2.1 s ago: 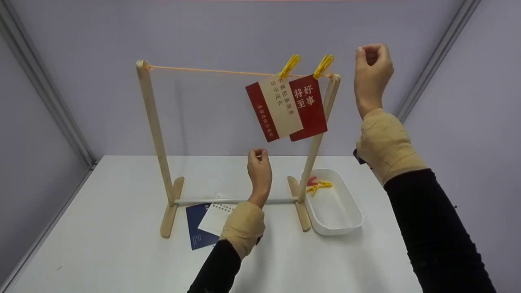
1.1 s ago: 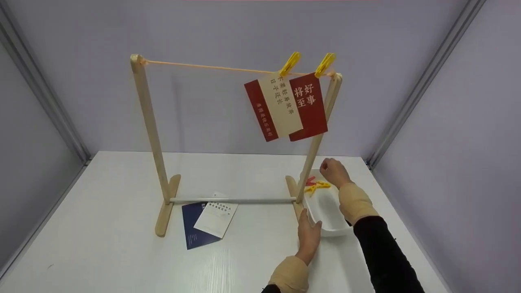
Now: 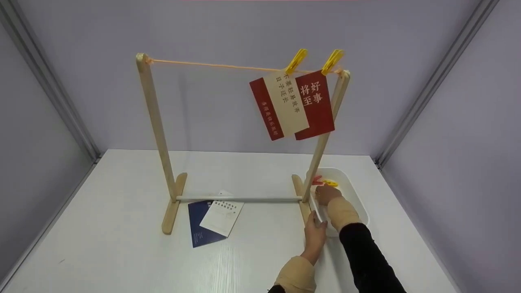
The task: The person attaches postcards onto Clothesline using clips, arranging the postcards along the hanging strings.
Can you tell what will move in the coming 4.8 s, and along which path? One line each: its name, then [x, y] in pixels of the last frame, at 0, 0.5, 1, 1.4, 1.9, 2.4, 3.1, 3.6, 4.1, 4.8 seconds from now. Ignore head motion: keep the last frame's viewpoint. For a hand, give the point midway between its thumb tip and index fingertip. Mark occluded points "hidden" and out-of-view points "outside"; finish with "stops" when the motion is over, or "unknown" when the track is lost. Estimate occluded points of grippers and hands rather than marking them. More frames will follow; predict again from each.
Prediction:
white postcard with black text: [222, 216] [222, 216] [222, 216] [222, 216] [222, 216] [222, 216] [225, 212] [225, 216] [220, 226] [229, 196]
yellow clothespin: hidden hidden hidden hidden [325, 187] [327, 195] [289, 215] [293, 217] [298, 219] [301, 200]
left hand: [319, 216] [320, 216] [320, 216] [319, 216] [319, 216] [315, 215] [228, 215] [218, 216] [205, 224] [214, 202]
right hand: [315, 193] [314, 198] [311, 198] [313, 199] [319, 189] [323, 191] [289, 211] [291, 215] [297, 216] [304, 196]

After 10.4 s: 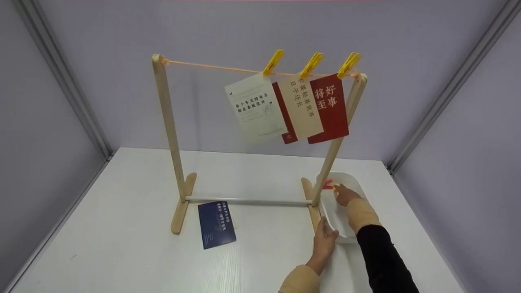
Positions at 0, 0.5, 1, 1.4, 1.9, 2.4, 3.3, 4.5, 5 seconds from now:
yellow clothespin: [336, 189] [339, 199] [338, 205] [336, 208] [337, 204] [339, 196] [354, 202] [344, 208] [342, 202]
left hand: [330, 224] [330, 224] [331, 224] [331, 224] [331, 224] [331, 224] [304, 214] [199, 221] [199, 223]
right hand: [336, 191] [338, 194] [341, 206] [334, 208] [331, 201] [336, 189] [358, 196] [347, 203] [343, 197]

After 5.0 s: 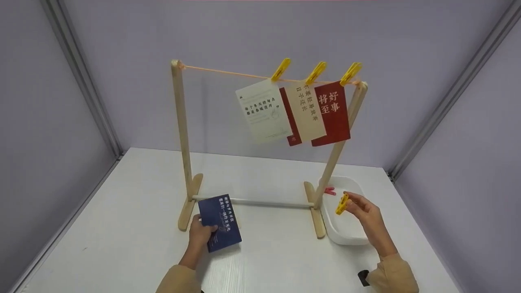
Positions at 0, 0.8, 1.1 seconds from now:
dark blue postcard: [220, 223] [222, 170] [226, 145]
yellow clothespin: [343, 203] [324, 163] [306, 130]
left hand: [206, 220] [211, 171] [215, 147]
right hand: [344, 198] [326, 160] [307, 128]

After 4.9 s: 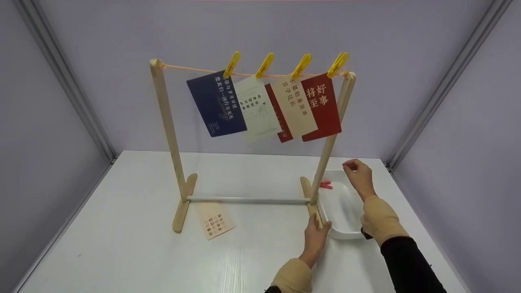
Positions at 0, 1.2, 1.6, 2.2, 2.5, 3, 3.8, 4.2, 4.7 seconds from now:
peach postcard with red text: [214, 220] [214, 220] [214, 220] [214, 220] [214, 220] [214, 220] [214, 220] [211, 222] [238, 232]
red clothespin: [326, 185] [323, 187] [326, 190] [327, 188] [330, 184] [333, 177] [347, 194] [339, 213] [327, 215]
left hand: [322, 217] [329, 218] [328, 219] [329, 218] [328, 218] [329, 219] [294, 210] [226, 212] [237, 233]
right hand: [343, 165] [325, 189] [330, 194] [332, 189] [332, 180] [336, 172] [352, 191] [345, 208] [333, 211]

